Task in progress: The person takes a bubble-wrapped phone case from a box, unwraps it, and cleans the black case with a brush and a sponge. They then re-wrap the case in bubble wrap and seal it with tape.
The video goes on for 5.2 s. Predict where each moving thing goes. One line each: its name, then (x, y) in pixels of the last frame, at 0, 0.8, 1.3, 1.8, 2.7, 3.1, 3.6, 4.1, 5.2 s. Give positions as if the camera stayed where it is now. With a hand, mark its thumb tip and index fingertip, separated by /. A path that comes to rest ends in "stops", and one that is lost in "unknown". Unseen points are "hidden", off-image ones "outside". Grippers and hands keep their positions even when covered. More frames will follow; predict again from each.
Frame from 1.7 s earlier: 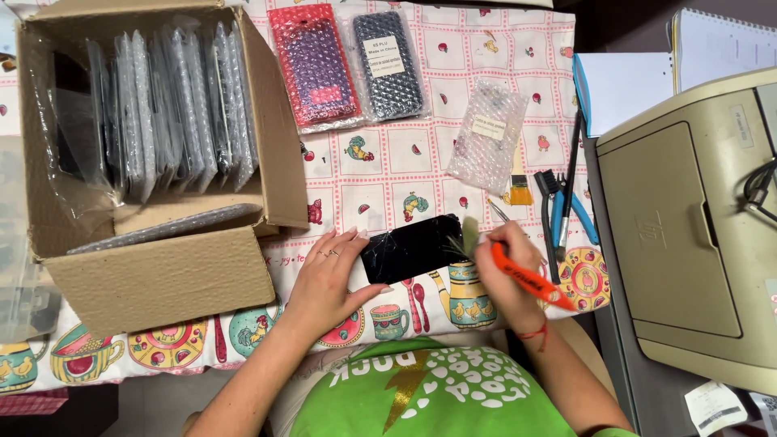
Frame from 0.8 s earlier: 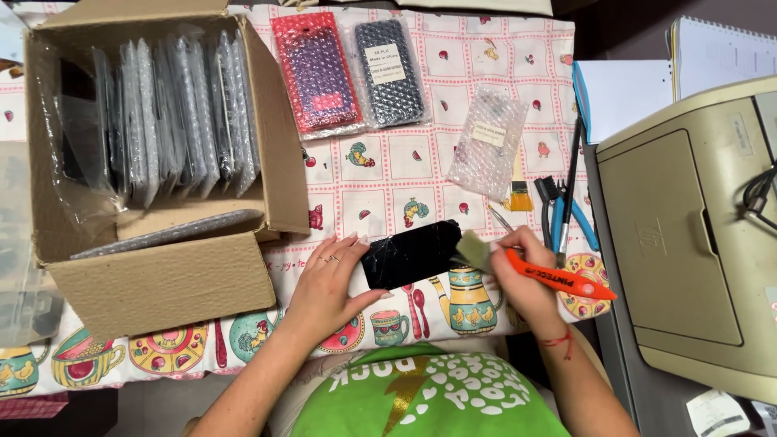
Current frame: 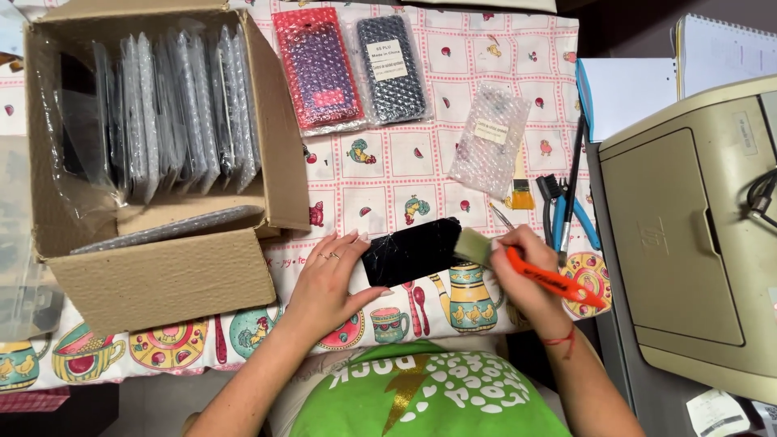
orange-handled paintbrush: (524, 268) (501, 275) (438, 301) (476, 240) (478, 270) (425, 284) (414, 294) (424, 247) (478, 244)
right hand: (494, 254)/(495, 248) (472, 259)/(470, 256) (415, 283)/(411, 281) (444, 225)/(444, 220) (452, 270)/(441, 265) (397, 286)/(388, 276) (392, 304)/(385, 304) (391, 249)/(384, 245) (445, 244)/(438, 240)

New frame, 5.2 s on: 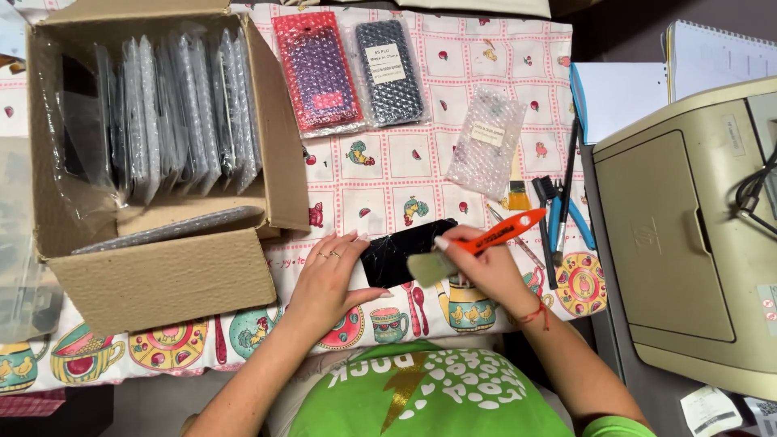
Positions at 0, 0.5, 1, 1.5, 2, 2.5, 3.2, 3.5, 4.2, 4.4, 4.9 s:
cracked black phone screen: (412, 252) (411, 252) (410, 251) (414, 242) (413, 242) (413, 241) (413, 242) (413, 241) (417, 243) (422, 253) (425, 267)
orange-handled paintbrush: (476, 244) (495, 237) (505, 237) (532, 240) (497, 249) (486, 252) (509, 237) (476, 258) (516, 244) (519, 243) (568, 260)
left hand: (384, 294)/(367, 243) (383, 294)/(367, 243) (384, 293)/(367, 244) (383, 288)/(370, 244) (384, 288)/(369, 244) (384, 288)/(369, 244) (383, 289)/(370, 245) (385, 288)/(370, 245) (394, 290)/(377, 245) (390, 300)/(370, 238) (384, 255)/(379, 277)
right hand: (443, 244)/(437, 240) (462, 236)/(458, 231) (470, 233)/(467, 231) (492, 219)/(485, 221) (462, 240)/(460, 242) (450, 242)/(447, 248) (489, 214)/(481, 220) (444, 253)/(445, 266) (505, 244)/(516, 247) (501, 232)/(504, 236) (543, 220)/(527, 227)

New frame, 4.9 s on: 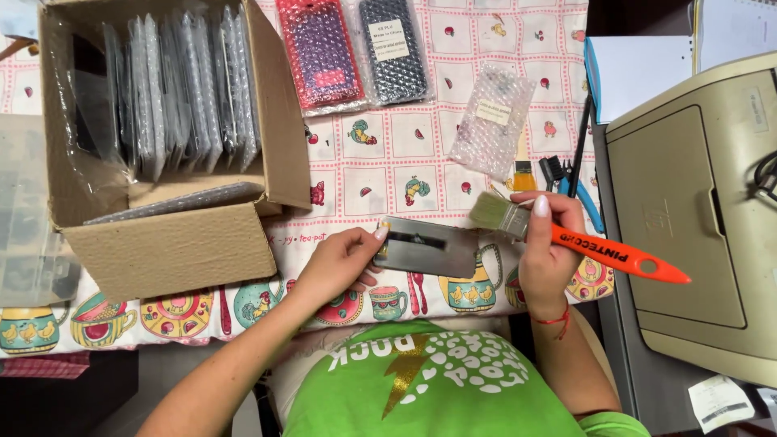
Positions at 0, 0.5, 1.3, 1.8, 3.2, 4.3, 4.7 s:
cracked black phone screen: (426, 248) (419, 252) (423, 250) (425, 250) (560, 194) (500, 246) (505, 248)
orange-handled paintbrush: (568, 239) (449, 251) (482, 259) (520, 249) (468, 205) stops
clear bubble wrap pouch with label: (492, 121) (492, 121) (492, 121) (492, 121) (516, 102) (390, 233) (383, 239)
left hand: (384, 234)/(381, 257) (386, 278)/(385, 210) (388, 275)/(385, 218) (387, 274)/(387, 223) (544, 128)/(503, 73) (401, 280)/(420, 189) (403, 271)/(418, 194)
right hand: (543, 198)/(528, 206) (419, 241)/(412, 239) (456, 255)/(452, 265) (496, 267)/(498, 277) (552, 225)/(561, 190) (515, 241)/(495, 232) (514, 239)/(495, 234)

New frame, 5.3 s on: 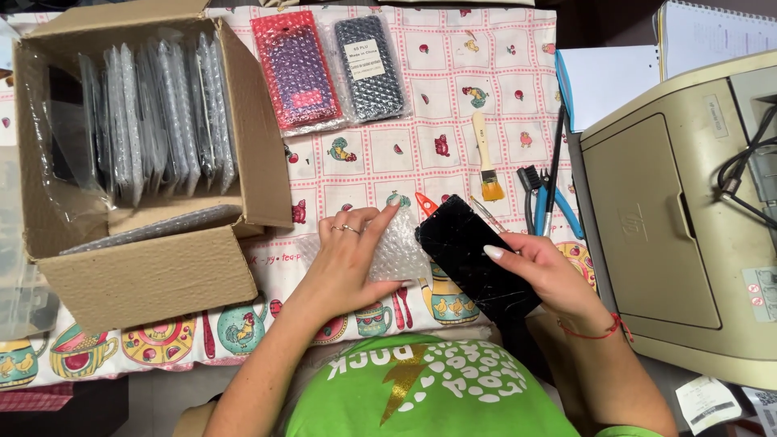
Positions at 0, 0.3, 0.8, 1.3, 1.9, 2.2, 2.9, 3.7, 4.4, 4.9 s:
cracked black phone screen: (481, 260) (478, 275) (459, 278) (452, 280) (448, 275) (441, 275) (447, 270) (445, 260) (440, 210) (409, 223)
clear bubble wrap pouch with label: (369, 251) (371, 252) (374, 262) (374, 264) (378, 261) (376, 264) (390, 267) (397, 262) (420, 234) (402, 230)
left hand: (396, 286)/(394, 205) (397, 291)/(397, 209) (411, 303)/(424, 223) (410, 307)/(430, 235) (406, 310)/(403, 211) (392, 303)/(389, 230) (423, 306)/(411, 231) (429, 295)/(418, 220) (437, 280)/(434, 185) (421, 270)/(412, 186)
right hand: (488, 252)/(472, 250) (485, 269)/(469, 275) (461, 265)/(447, 276) (448, 264)/(433, 267) (452, 259)/(431, 256) (442, 261)/(439, 253) (441, 250)/(442, 236) (429, 223)/(436, 232) (432, 213)/(444, 154) (398, 242)/(407, 174)

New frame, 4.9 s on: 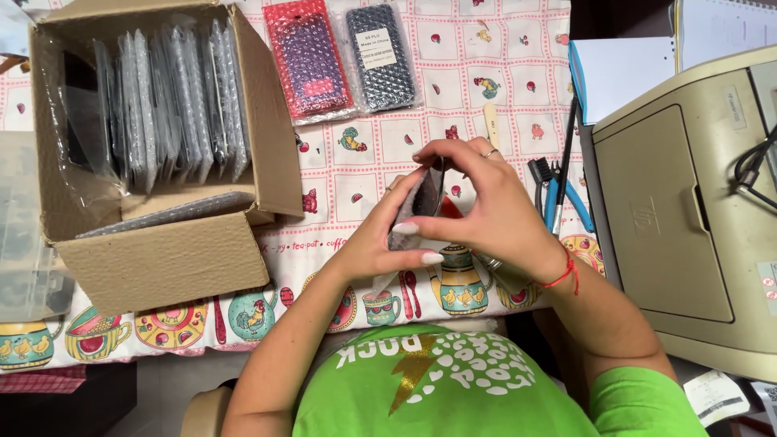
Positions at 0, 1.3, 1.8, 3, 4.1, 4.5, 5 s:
cracked black phone screen: (421, 206) (403, 218) (401, 230) (394, 241) (380, 226) (394, 219) (389, 217)
orange-handled paintbrush: (453, 212) (453, 212) (453, 212) (453, 212) (453, 212) (478, 209) (381, 207)
clear bubble wrap pouch with label: (414, 215) (403, 225) (401, 235) (391, 246) (380, 226) (393, 221) (387, 221)
left hand: (433, 254)/(424, 171) (385, 232)/(393, 230) (390, 244)/(389, 249) (372, 255)/(371, 260) (381, 212)/(380, 203) (387, 241)/(359, 181) (398, 280)/(358, 233)
right hand: (411, 225)/(421, 156) (434, 239)/(428, 237) (438, 252)/(445, 267) (418, 270)/(411, 270) (498, 194)/(500, 186) (472, 224)/(480, 217) (386, 214)/(383, 217)

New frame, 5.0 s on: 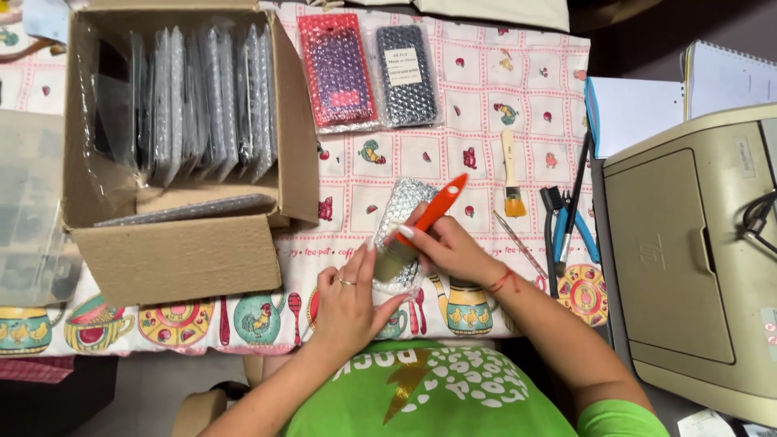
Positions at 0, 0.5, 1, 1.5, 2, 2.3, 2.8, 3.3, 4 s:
cracked black phone screen: (404, 231) (404, 231) (406, 231) (408, 231) (407, 232) (408, 228) (416, 228) (419, 239) (416, 246)
orange-handled paintbrush: (420, 226) (425, 203) (445, 164) (453, 136) (484, 148) (451, 288) (575, 251) (594, 241) (444, 174)
clear bubble wrap pouch with label: (402, 234) (401, 235) (404, 234) (407, 234) (406, 235) (407, 232) (414, 230) (418, 241) (415, 251)
left hand: (407, 294)/(373, 244) (407, 293)/(383, 249) (408, 294)/(389, 263) (411, 294)/(388, 264) (414, 299)/(388, 263) (415, 304)/(387, 263) (432, 276)/(422, 235) (388, 261)/(391, 208) (396, 309)/(392, 237)
right hand: (404, 228)/(399, 230) (411, 217)/(409, 222) (430, 171)/(437, 178) (438, 144)/(440, 146) (470, 156)/(468, 164) (435, 286)/(432, 290) (554, 237)/(539, 240) (551, 224)/(542, 225) (440, 169)/(434, 174)

